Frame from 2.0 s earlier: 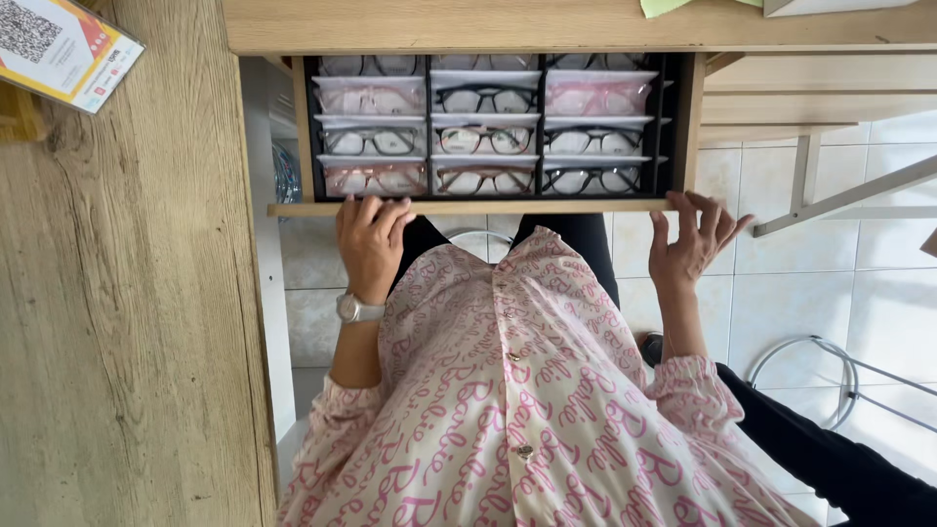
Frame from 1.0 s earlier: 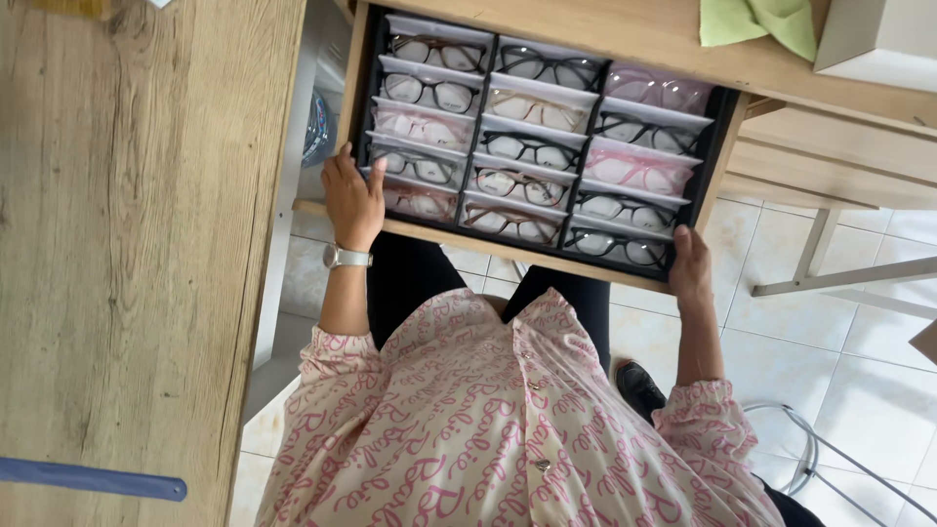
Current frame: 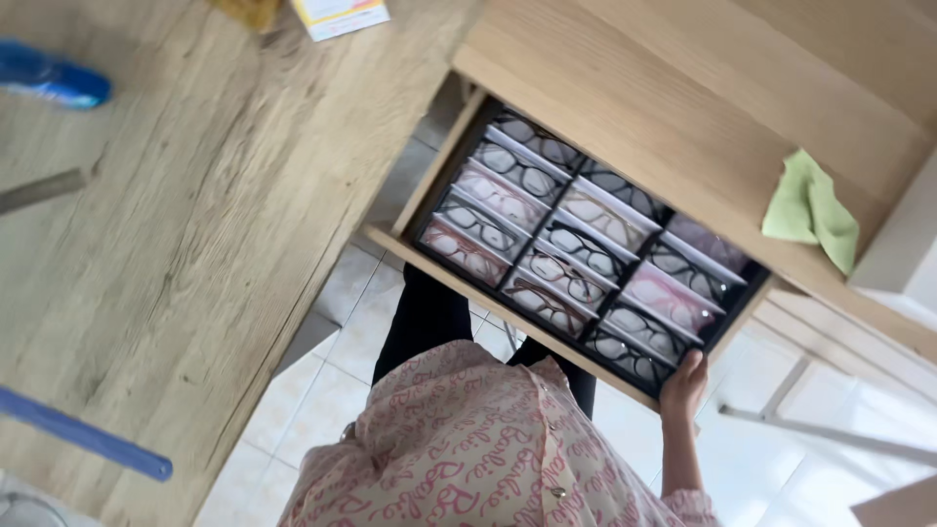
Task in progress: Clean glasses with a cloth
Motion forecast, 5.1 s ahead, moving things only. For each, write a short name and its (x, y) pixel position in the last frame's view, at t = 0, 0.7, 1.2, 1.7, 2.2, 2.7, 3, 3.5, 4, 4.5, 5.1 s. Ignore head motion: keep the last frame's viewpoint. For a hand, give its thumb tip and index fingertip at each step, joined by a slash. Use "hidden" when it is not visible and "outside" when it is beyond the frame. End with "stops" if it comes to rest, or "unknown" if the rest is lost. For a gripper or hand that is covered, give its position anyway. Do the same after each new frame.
black display tray of glasses: (589, 242) (534, 242) (482, 264) (321, 312) (324, 301) (269, 286) stops
light green cleaning cloth: (810, 209) (810, 209) hidden hidden hidden hidden (655, 229) (644, 273) (588, 284) (671, 276) (595, 287)
clear beige-framed glasses: hidden hidden hidden (522, 306) (522, 306) (522, 306) (491, 280) (584, 268) (598, 304) (575, 316) (575, 324)
left hand: (395, 352)/(399, 342) (367, 287)/(393, 275) (319, 342)/(315, 311) (200, 405)/(201, 392) (261, 350)/(245, 345) (474, 259)/(475, 263) (458, 237)/(459, 238) (528, 264)/(519, 263) (571, 306)/(572, 316) (560, 295)/(565, 300) (550, 302)/(559, 305)
right hand: (702, 358)/(697, 355) (677, 296)/(668, 307) (643, 312)/(646, 289) (450, 294)/(452, 259) (561, 248)/(537, 224) (725, 179)/(735, 170) (667, 261)/(663, 255) (673, 307)/(660, 278) (581, 297)/(587, 295) (670, 307)/(672, 293) (596, 298)/(599, 292)

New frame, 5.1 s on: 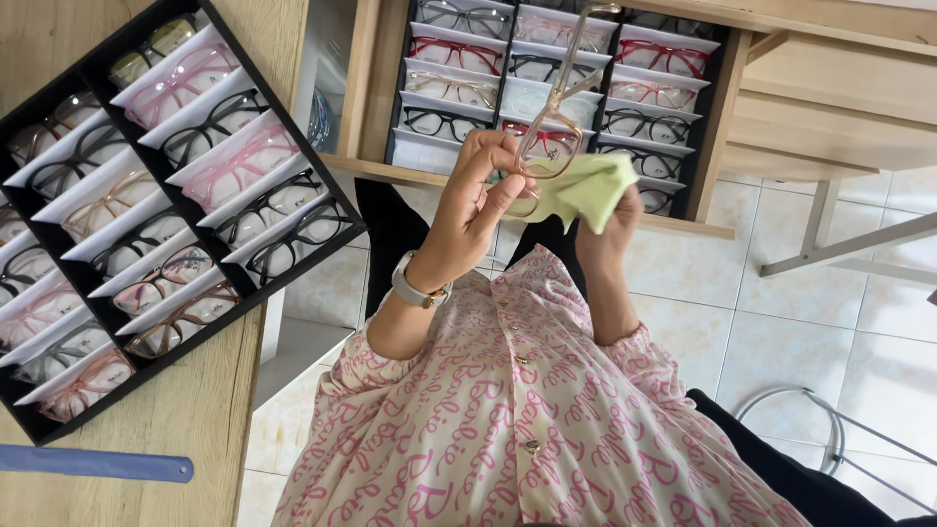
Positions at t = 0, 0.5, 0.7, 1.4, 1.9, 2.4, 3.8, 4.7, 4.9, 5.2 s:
light green cleaning cloth: (583, 187) (562, 158) (595, 153) (552, 157) (550, 170) (592, 249) (509, 168) (585, 222) (632, 156) (512, 116)
clear beige-framed glasses: (542, 158) (539, 148) (533, 120) (528, 126) (544, 109) (524, 154) (593, 93) (537, 136) (598, 53) (587, 122)
left hand: (521, 189)/(534, 193) (527, 194)/(537, 200) (524, 176)/(530, 183) (522, 193)/(523, 212) (522, 203)/(519, 204) (509, 230)/(504, 227) (520, 192)/(497, 190) (499, 185)/(501, 178) (464, 172)/(473, 163) (500, 212)/(514, 180)
right hand: (584, 194)/(587, 186) (556, 169)/(548, 156) (601, 153)/(580, 135) (538, 188)/(585, 140) (554, 188)/(535, 191) (595, 252)/(603, 254) (511, 199)/(521, 203) (607, 225)/(620, 230) (650, 160)/(646, 169) (537, 156)/(545, 152)

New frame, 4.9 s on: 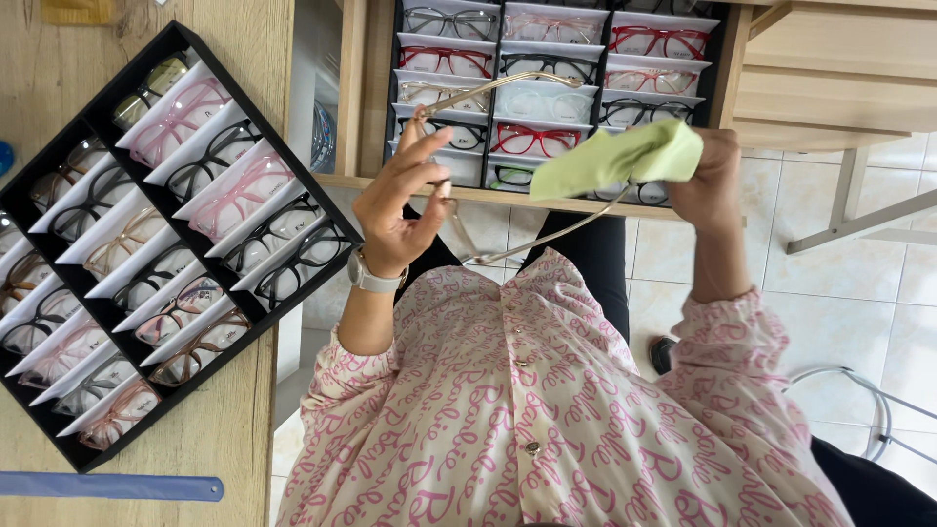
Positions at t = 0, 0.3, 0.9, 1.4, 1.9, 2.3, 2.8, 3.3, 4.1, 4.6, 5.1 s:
light green cleaning cloth: (622, 158) (499, 126) (664, 89) (540, 220) (532, 210) (523, 237) (539, 211) (544, 226) (552, 206) (554, 217) (571, 208)
clear beige-framed glasses: (442, 190) (477, 202) (457, 200) (506, 201) (464, 188) (501, 184) (485, 187) (495, 192) (520, 202) (528, 209) (534, 220)
left hand: (447, 195)/(455, 186) (487, 232)/(499, 198) (482, 212)/(483, 196) (516, 220)/(522, 209) (455, 198)/(466, 202) (494, 212)/(502, 214) (485, 212)/(493, 216) (502, 222)/(505, 222) (508, 230)/(513, 235) (514, 248)/(525, 228) (528, 251)/(531, 258)
right hand: (641, 160)/(638, 169) (529, 163)/(537, 159) (681, 153)/(687, 126) (504, 235)/(530, 191) (585, 232)/(550, 216) (499, 246)/(519, 239) (501, 224)/(530, 183) (522, 225)/(535, 179) (530, 192)/(542, 131) (529, 206)/(556, 129) (556, 202)/(569, 146)

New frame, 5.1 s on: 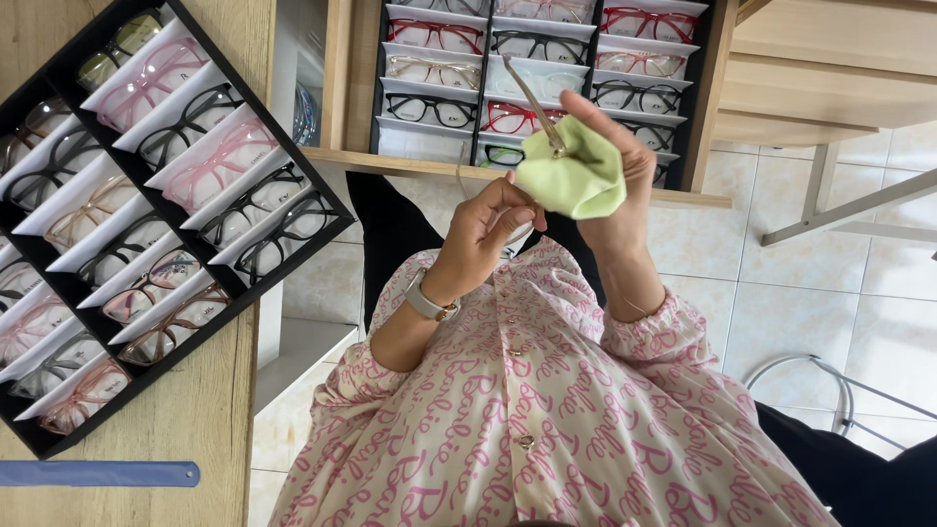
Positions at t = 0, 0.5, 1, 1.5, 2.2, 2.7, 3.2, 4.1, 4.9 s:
light green cleaning cloth: (571, 171) (581, 198) (573, 184) (592, 208) (585, 222) (610, 218) (589, 212) (590, 209) (632, 136)
clear beige-framed glasses: (533, 183) (520, 198) (519, 193) (551, 207) (556, 206) (566, 214) (553, 210) (517, 216) (544, 291)
left hand: (527, 215)/(528, 224) (507, 204)/(513, 217) (522, 223)/(512, 230) (533, 232)/(541, 244) (539, 244)/(542, 248) (549, 243)/(554, 252) (534, 241)/(538, 238) (524, 237)/(514, 238) (538, 305)/(539, 300)
right hand: (556, 164)/(570, 107) (561, 218)/(574, 134) (553, 187)/(573, 124) (587, 203)/(617, 140) (553, 225)/(617, 156) (579, 216)/(633, 150) (568, 209)/(616, 153) (572, 205)/(557, 183) (653, 172)/(660, 144)

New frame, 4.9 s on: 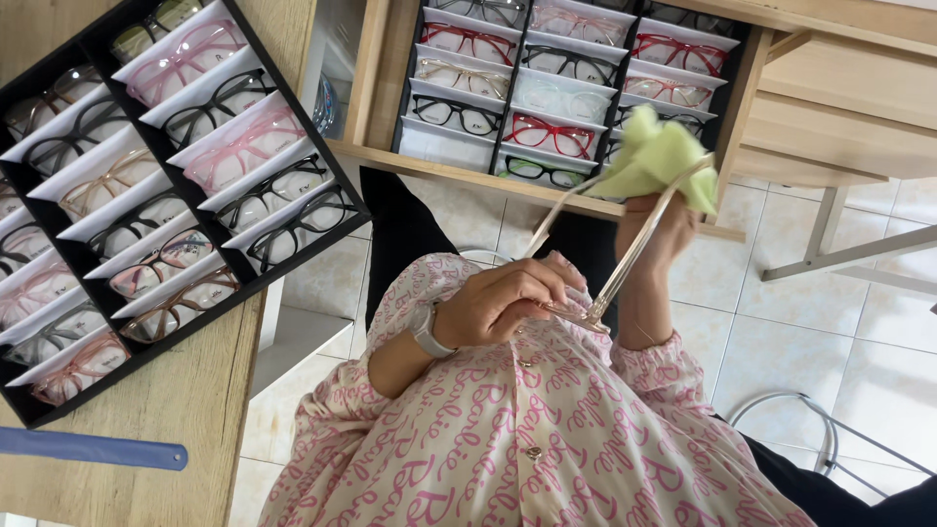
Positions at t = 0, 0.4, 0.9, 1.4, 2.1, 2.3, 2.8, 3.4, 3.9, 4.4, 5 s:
light green cleaning cloth: (659, 161) (582, 260) (700, 220) (702, 205) (669, 203) (649, 196) (582, 232) (632, 236) (560, 212) (503, 251) (515, 180)
clear beige-framed glasses: (564, 307) (574, 260) (498, 104) (467, 145) (438, 149) stops
black-framed glasses: (454, 116) (454, 116) (454, 116) (454, 116) (462, 107) (497, 125) (452, 200) (496, 215) (511, 212) (465, 177) (489, 221)
left hand: (555, 320)/(555, 316) (558, 288)/(554, 281) (479, 129)/(476, 135) (445, 160)/(443, 158) (453, 108)/(460, 105) (488, 123)/(498, 125) (458, 212)/(465, 211) (497, 210)/(496, 194) (518, 214)/(515, 208) (473, 180)/(452, 146) (506, 228)/(492, 215)
right hand: (676, 198)/(686, 172) (582, 276)/(549, 254) (747, 254)/(723, 173) (752, 232)/(711, 165) (665, 212)/(700, 155) (642, 202)/(670, 145) (564, 217)/(578, 211) (627, 244)/(646, 173) (538, 221)/(536, 152) (510, 264)/(492, 238) (504, 194)/(495, 136)

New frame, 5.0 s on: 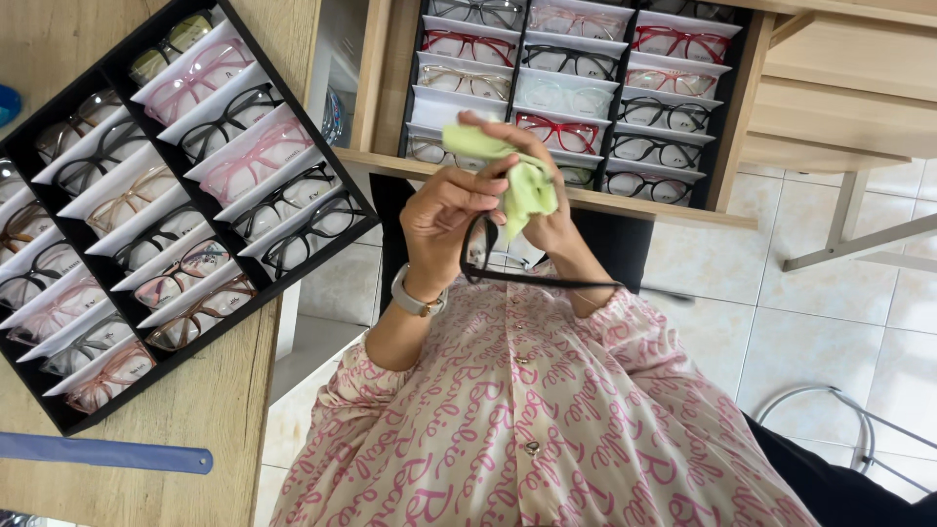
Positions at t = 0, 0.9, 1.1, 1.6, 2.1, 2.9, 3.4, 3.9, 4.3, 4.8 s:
light green cleaning cloth: (512, 176) (549, 208) (539, 205) (532, 226) (537, 229) (543, 224) (515, 233) (509, 247) (522, 244) (520, 258)
black-framed glasses: (489, 217) (519, 200) (521, 205) (515, 241) (516, 243) (525, 241) (470, 201) (470, 200) (474, 198) (498, 209)
left hand: (507, 223)/(492, 210) (517, 227)/(504, 227) (520, 231)/(514, 237) (519, 254)/(537, 276) (517, 252)/(519, 287) (521, 256)/(528, 279) (474, 230)/(509, 211) (478, 229)/(510, 210) (476, 228)/(500, 220) (489, 234)/(523, 246)
right hand: (502, 189)/(492, 134) (548, 187)/(587, 109) (528, 201)/(584, 120) (525, 238)/(565, 140) (539, 249)/(584, 175) (546, 223)/(572, 174) (517, 243)/(536, 177) (486, 261)/(517, 183) (516, 254)/(537, 199) (524, 256)/(545, 207)

